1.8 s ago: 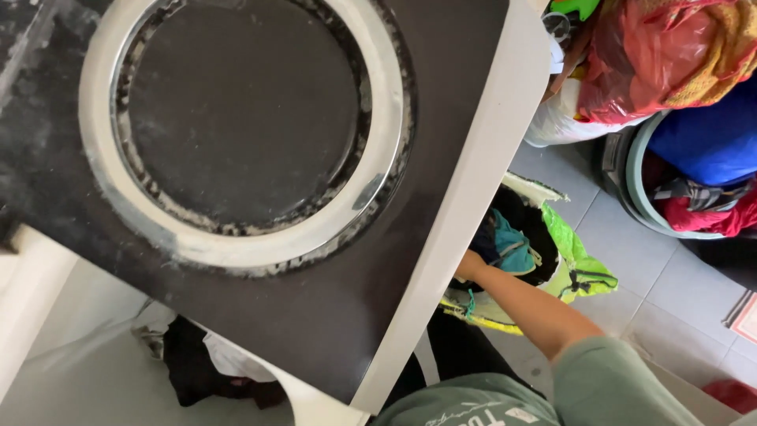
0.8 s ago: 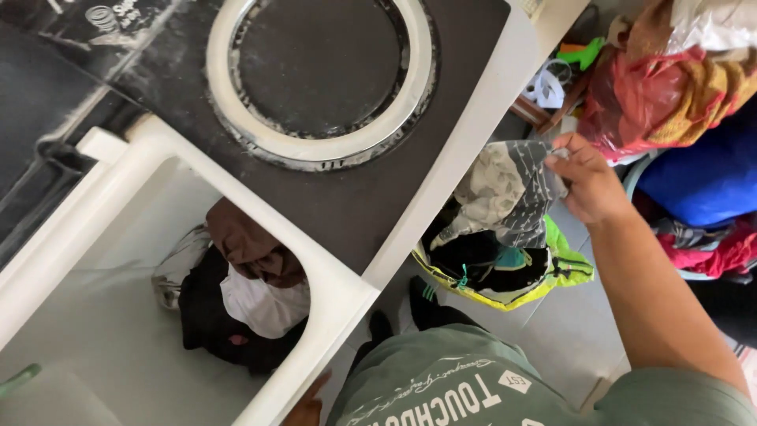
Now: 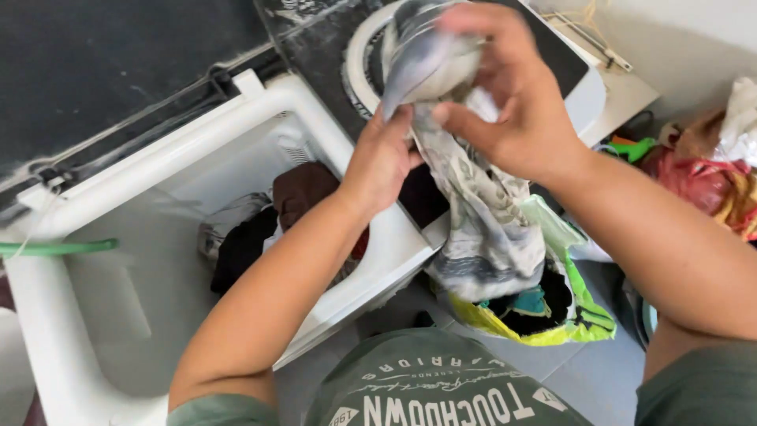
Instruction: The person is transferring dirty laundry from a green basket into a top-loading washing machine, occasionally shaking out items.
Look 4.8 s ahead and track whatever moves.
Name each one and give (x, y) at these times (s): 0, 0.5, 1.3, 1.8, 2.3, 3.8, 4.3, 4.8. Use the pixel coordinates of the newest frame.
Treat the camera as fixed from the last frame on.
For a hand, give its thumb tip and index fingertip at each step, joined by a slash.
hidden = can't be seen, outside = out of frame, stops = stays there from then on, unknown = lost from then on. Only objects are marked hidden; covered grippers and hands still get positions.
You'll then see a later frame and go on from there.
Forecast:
floral cloth with dark patterned bands: (467, 178) (386, 177) (336, 227) (316, 212) (270, 229) (291, 230) (313, 242) (296, 245)
left hand: (414, 112)/(419, 97) (184, 68)/(219, 70) (146, 172)/(138, 122) (80, 191)/(58, 181) outside (90, 193)/(69, 218) (279, 220)/(253, 189) (188, 184)/(198, 202)
right hand: (434, 123)/(431, 70) (468, 127)/(472, 111) (388, 150)/(360, 141) (380, 61)/(354, 27) (293, 84)/(288, 72) (315, 80)/(326, 77) (260, 83)/(271, 88) (274, 74)/(298, 69)

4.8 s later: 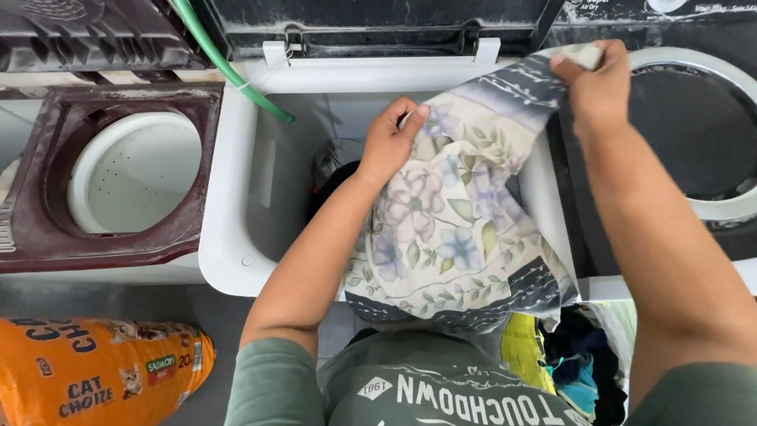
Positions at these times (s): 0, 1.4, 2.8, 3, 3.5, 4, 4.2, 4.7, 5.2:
floral cloth with dark patterned bands: (461, 213) (445, 221) (439, 204) (446, 200) (416, 219) (442, 221) (401, 180) (426, 178) (396, 143)
left hand: (425, 110)/(416, 128) (439, 143)/(433, 103) (364, 102)/(356, 107) (396, 117)/(380, 108) (353, 89)/(339, 82) (444, 154)/(438, 123) (380, 102)/(370, 83) (424, 128)/(404, 115) (370, 104)/(356, 84)
right hand: (548, 54)/(575, 61) (488, 116)/(479, 106) (497, 105)/(493, 89) (520, 77)/(519, 62) (441, 216)/(438, 191) (442, 136)/(443, 118) (446, 183)/(448, 163) (457, 116)/(458, 114) (418, 160)/(423, 145)

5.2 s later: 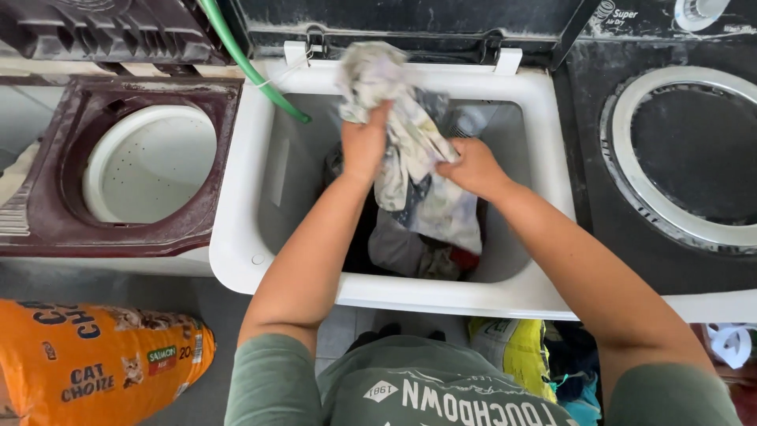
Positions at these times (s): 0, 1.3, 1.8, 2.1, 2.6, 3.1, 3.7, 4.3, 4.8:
floral cloth with dark patterned bands: (412, 148) (447, 143) (447, 165) (426, 139) (439, 156) (418, 161) (336, 153) (334, 146) (377, 161)
left hand: (389, 108)/(375, 88) (385, 138)/(371, 117) (448, 165)/(449, 149) (425, 134)/(420, 110) (382, 138)/(368, 118) (411, 133)/(407, 112) (368, 133)/(372, 126) (369, 155)/(370, 129) (398, 170)/(410, 153)
right hand: (433, 166)/(438, 151) (557, 84)/(561, 71) (478, 124)/(477, 112) (424, 180)/(454, 118) (494, 134)/(492, 135) (463, 160)/(452, 130) (454, 164)/(450, 159) (450, 161)/(450, 154) (537, 140)/(536, 137)

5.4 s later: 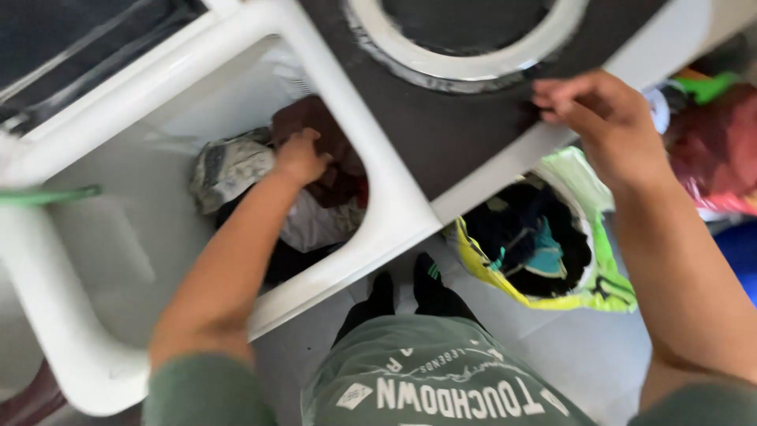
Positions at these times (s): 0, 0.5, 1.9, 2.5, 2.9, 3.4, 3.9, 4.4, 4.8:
brown garment: (322, 142) (323, 147) (261, 131) (231, 133) (229, 161) (224, 131) (194, 148) (186, 148) (220, 142)
left hand: (331, 155)/(323, 140) (313, 170)/(310, 161) (201, 163)/(181, 136) (137, 178)/(98, 141) (40, 188)/(94, 149) (58, 161)/(98, 159) (112, 149)/(115, 133) outside (171, 146)/(149, 126)
right hand: (554, 104)/(554, 101) (541, 105)/(539, 100) (254, 65)/(262, 91) outside/(234, 12) (230, 102)/(222, 85) outside (211, 206)/(205, 165) (258, 129)/(260, 118) (178, 157)/(181, 94)

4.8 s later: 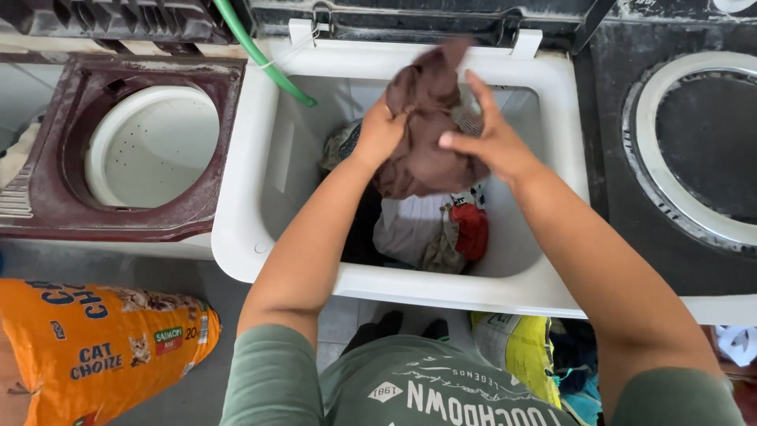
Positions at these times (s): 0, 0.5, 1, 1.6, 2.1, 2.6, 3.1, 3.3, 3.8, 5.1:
brown garment: (428, 130) (434, 143) (409, 142) (418, 132) (467, 187) stops
turquoise shorts with white drawstring: (578, 396) (578, 396) (578, 396) (578, 396) (578, 396) (578, 396) (578, 396) (578, 396) (578, 396) (571, 383)
navy blue garment: hidden hidden hidden hidden hidden (561, 351) (561, 351) (563, 348) (578, 334) (619, 343)
bunch of black clothes: (575, 349) (575, 349) (575, 349) (575, 349) (575, 349) (575, 349) (575, 349) (575, 349) (575, 349) (593, 352)
left hand: (416, 112)/(409, 88) (417, 116)/(403, 95) (369, 92)/(374, 75) (367, 106)/(379, 93) (457, 175)/(463, 140) (607, 273)/(622, 269) (572, 382)/(575, 377) (543, 373)/(547, 363) (582, 328)/(557, 338) (611, 342)/(610, 333)
right hand: (447, 128)/(469, 86) (483, 102)/(491, 118) (476, 153)/(481, 142) (496, 116)/(505, 110) (592, 137)/(590, 131) outside (583, 357)/(597, 364) (555, 361)/(571, 376) (568, 356)/(565, 347) (602, 372)/(597, 379)

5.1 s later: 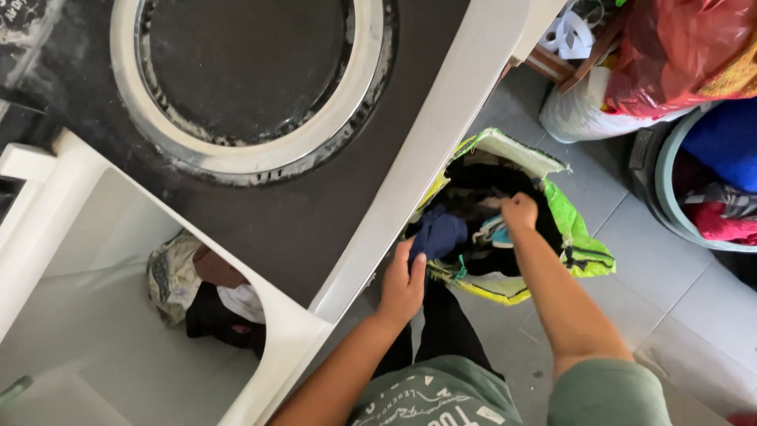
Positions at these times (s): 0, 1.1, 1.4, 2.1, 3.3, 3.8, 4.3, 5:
turquoise shorts with white drawstring: (498, 231) (562, 250) (432, 192) (74, 283) (23, 223) (11, 298) (28, 268) (63, 201)
navy blue garment: (438, 234) hidden hidden (347, 255) (301, 259) (311, 252) (307, 248) (307, 245)
bunch of black clothes: (479, 201) (496, 227) (432, 267) (295, 290) (273, 292) (283, 282) (286, 280) (288, 286)
left hand: (422, 254)/(420, 239) (522, 301)/(465, 200) (413, 253)/(387, 213) (97, 295)/(116, 272) (118, 315)/(137, 298) (135, 306)/(152, 292) (144, 304)/(160, 293) (145, 306)/(160, 296)
right hand: (503, 202)/(508, 209) (570, 231)/(556, 189) (464, 305)/(445, 195) (114, 236)/(117, 238) outside outside outside (45, 164)/(19, 159)

